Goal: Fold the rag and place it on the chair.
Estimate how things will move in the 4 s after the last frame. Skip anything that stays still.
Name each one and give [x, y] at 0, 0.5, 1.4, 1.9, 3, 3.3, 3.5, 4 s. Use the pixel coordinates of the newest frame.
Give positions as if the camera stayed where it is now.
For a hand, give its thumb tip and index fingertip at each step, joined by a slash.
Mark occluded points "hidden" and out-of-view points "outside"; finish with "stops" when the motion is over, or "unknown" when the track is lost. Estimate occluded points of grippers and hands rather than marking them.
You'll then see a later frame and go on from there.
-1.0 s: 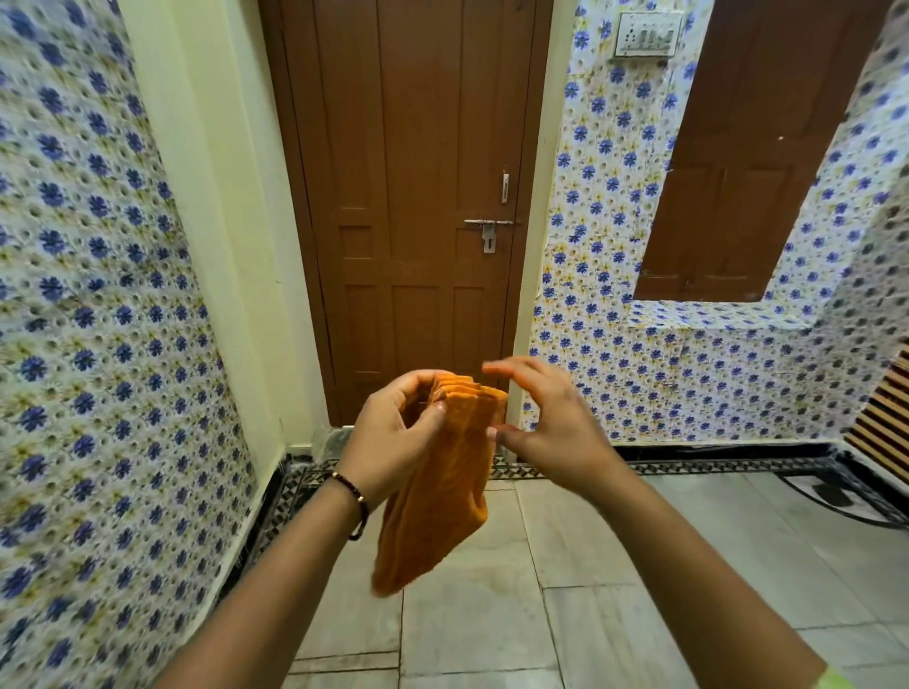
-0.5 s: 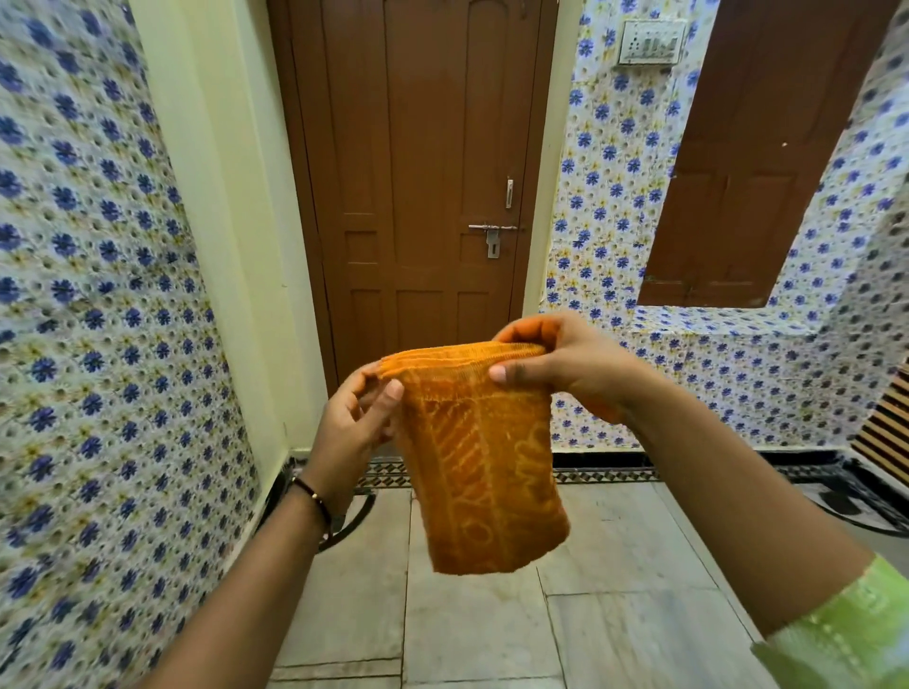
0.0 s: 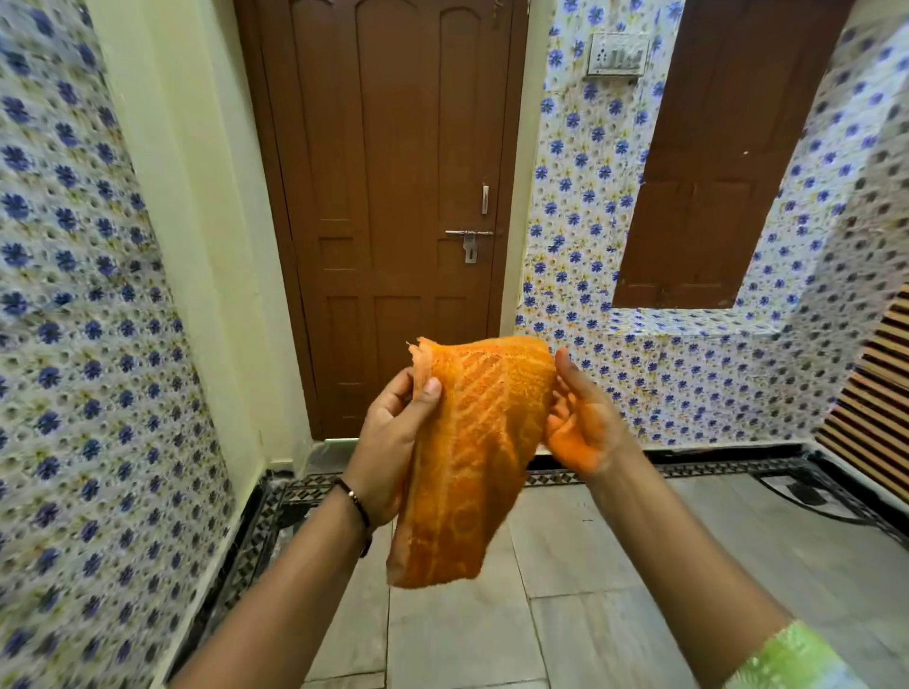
orange patterned rag: [469, 448] [459, 457] [465, 465] [480, 463] outside outside outside outside
left hand: [438, 380]/[441, 369] [424, 402]/[396, 361] [402, 413]/[390, 372] [448, 490]/[388, 367] outside outside outside outside
right hand: [552, 354]/[525, 368] [517, 411]/[500, 421] [510, 425]/[516, 403] [527, 472]/[536, 416] outside outside outside outside

